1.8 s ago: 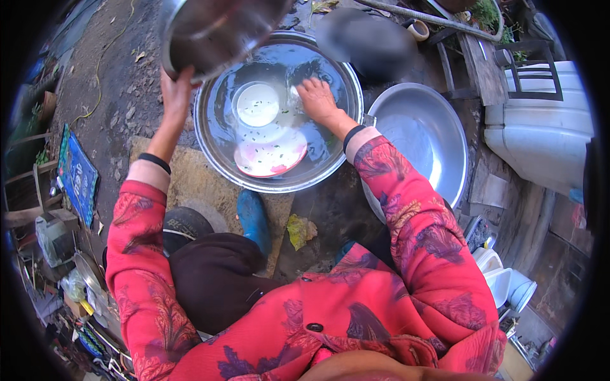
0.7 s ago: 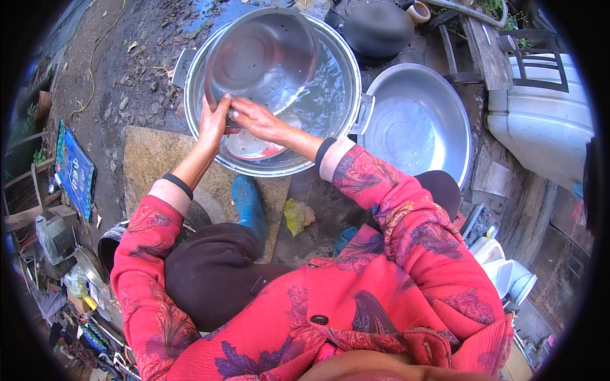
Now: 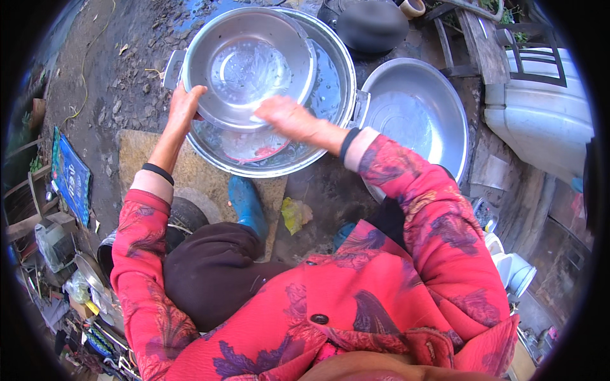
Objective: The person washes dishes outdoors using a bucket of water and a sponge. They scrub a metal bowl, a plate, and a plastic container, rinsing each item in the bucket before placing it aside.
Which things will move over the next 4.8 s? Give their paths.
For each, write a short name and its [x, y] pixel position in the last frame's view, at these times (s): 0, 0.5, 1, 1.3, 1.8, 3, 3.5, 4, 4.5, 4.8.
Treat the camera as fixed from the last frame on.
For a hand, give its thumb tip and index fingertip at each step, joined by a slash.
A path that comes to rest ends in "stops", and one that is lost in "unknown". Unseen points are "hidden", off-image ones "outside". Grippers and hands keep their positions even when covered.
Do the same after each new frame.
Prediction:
small steel bowl: [250, 69] [246, 80] [258, 83] [261, 77] [251, 67] [247, 36] [269, 63] [264, 80] stops
white dishcloth: [257, 116] [234, 129] [275, 78] [278, 122] [291, 67] [321, 107] [362, 110] hidden hidden hidden
left hand: [204, 87]/[201, 77] [193, 69]/[192, 49] [211, 59]/[216, 34] [214, 52]/[223, 25] [210, 50]/[216, 25] [179, 28]/outside [229, 31]/[247, 8] [143, 239]/[138, 213] [263, 222]/[267, 194] [410, 275]/[405, 249]
right hand: [262, 121]/[254, 115] [240, 146]/[233, 126] [284, 87]/[282, 86] [290, 117]/[279, 107] [294, 68]/[292, 57] [338, 112]/[324, 107] [344, 249]/[327, 234] [365, 274]/[352, 283] [415, 342]/[404, 343] [413, 347]/[406, 345]

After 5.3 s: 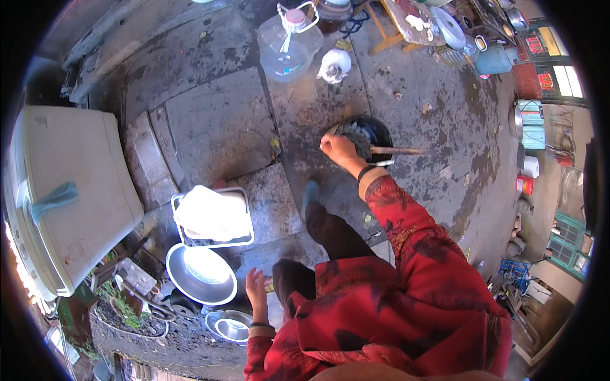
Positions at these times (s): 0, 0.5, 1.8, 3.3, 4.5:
large clear plastic jug: [289, 46] [285, 37] [293, 33] [268, 186] [236, 322]
pink jug cap: [295, 16] [293, 15] [331, 17] hidden hidden
left hand: [259, 276]/[253, 268] [234, 180]/[231, 175] [303, 20]/[304, 25] [258, 319]/[259, 311] [244, 366]/[247, 364]
right hand: [321, 146]/[324, 143] [295, 26]/[301, 19] [326, 26]/[323, 31] [275, 90]/[273, 97] [198, 277]/[205, 274]

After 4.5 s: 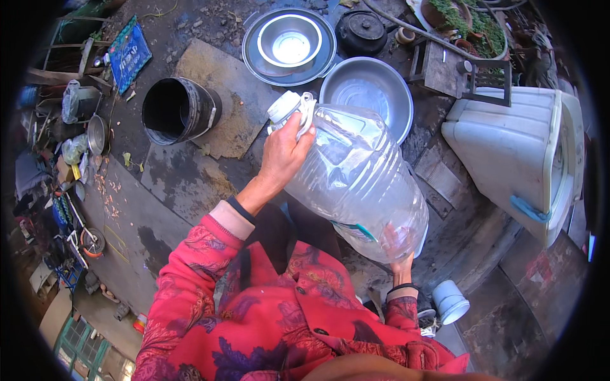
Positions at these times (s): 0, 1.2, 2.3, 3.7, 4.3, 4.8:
large clear plastic jug: [351, 181] [327, 131] [325, 132] [304, 130] [378, 155] [475, 171]
pink jug cap: hidden hidden hidden [305, 228] [364, 249] [383, 262]
left hand: [313, 129]/[305, 128] [308, 54]/[304, 57] [309, 56]/[304, 59] [301, 178]/[302, 175] [429, 154]/[424, 149] [516, 163]/[513, 165]
right hand: [412, 234]/[403, 228] [377, 223]/[371, 214] [372, 226]/[363, 219] [303, 223]/[306, 219] [378, 253]/[366, 232] [395, 269]/[386, 245]

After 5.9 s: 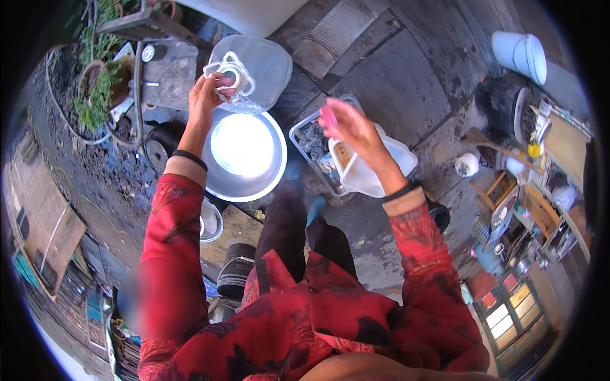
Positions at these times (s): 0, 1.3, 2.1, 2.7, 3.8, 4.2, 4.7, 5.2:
small steel bowl: [207, 220] [207, 220] [207, 220] [178, 213] [191, 215] [186, 215] stops
white dishcloth: hidden hidden hidden [206, 184] [184, 202] [200, 228] [200, 232] [204, 209]
pink jug cap: [328, 117] hidden [226, 84] stops
left hand: [210, 76]/[221, 75] [249, 221]/[252, 218] [202, 238]/[209, 234] [188, 226]/[191, 225] [202, 229]/[206, 226] [195, 227]/[200, 222] [194, 227]/[199, 222] [190, 226]/[194, 222]
right hand: [333, 130]/[329, 103] [244, 57]/[243, 49] [231, 225]/[228, 218] [212, 193]/[209, 190] [186, 203]/[186, 202] [205, 229]/[204, 226] [206, 233]/[204, 229] [211, 212]/[207, 212]

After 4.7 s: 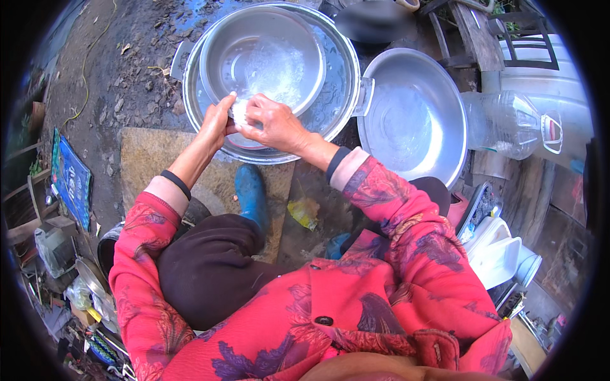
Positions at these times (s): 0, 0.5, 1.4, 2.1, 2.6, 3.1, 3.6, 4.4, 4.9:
small steel bowl: [262, 65] [266, 67] [271, 68] [265, 63] [258, 75] [274, 77] [273, 70] [274, 60] [255, 82]
white dishcloth: [241, 112] [288, 103] [247, 117] [288, 71] [278, 81] [274, 95] [289, 76] [337, 45] [273, 61]
left hand: [233, 93]/[241, 103] [225, 84]/[226, 95] [222, 82]/[216, 66] [210, 70]/[206, 56] [204, 68]/[201, 49] [228, 72]/[218, 55] [223, 64]/[221, 43] [217, 66]/[221, 68] [200, 65]/[219, 55]
right hand: [250, 128]/[256, 118] [287, 120]/[281, 111] [256, 119]/[246, 111] [285, 111]/[279, 108] [301, 110]/[289, 104] [249, 99]/[246, 99] [288, 86]/[285, 86] [345, 55]/[340, 49] [242, 100]/[236, 90]

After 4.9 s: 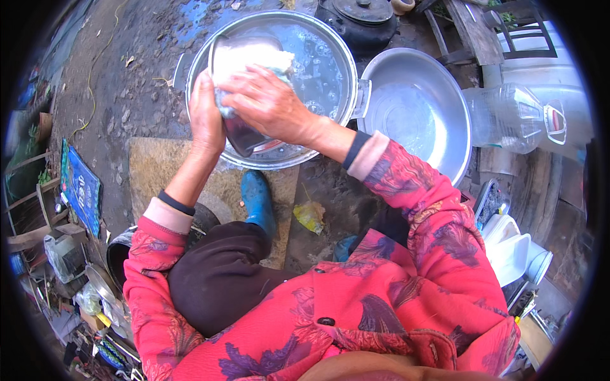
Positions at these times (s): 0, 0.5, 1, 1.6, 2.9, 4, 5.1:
small steel bowl: [250, 90] [248, 99] [202, 69] [209, 71] [251, 91] [257, 70] [363, 58]
white dishcloth: [267, 69] [293, 60] [246, 98] [304, 81] [213, 53] [273, 62] [390, 113]
left hand: [199, 76]/[217, 66] [208, 90]/[206, 73] [157, 84]/[159, 72] [158, 76]/[169, 65] [211, 64]/[221, 53] [205, 75]/[198, 66] [358, 127]/[373, 119]
right hand: [240, 107]/[233, 99] [274, 45]/[266, 50] [248, 106]/[255, 86] [308, 72]/[306, 75] [218, 51]/[215, 21] [215, 102]/[195, 86] [402, 95]/[390, 89]

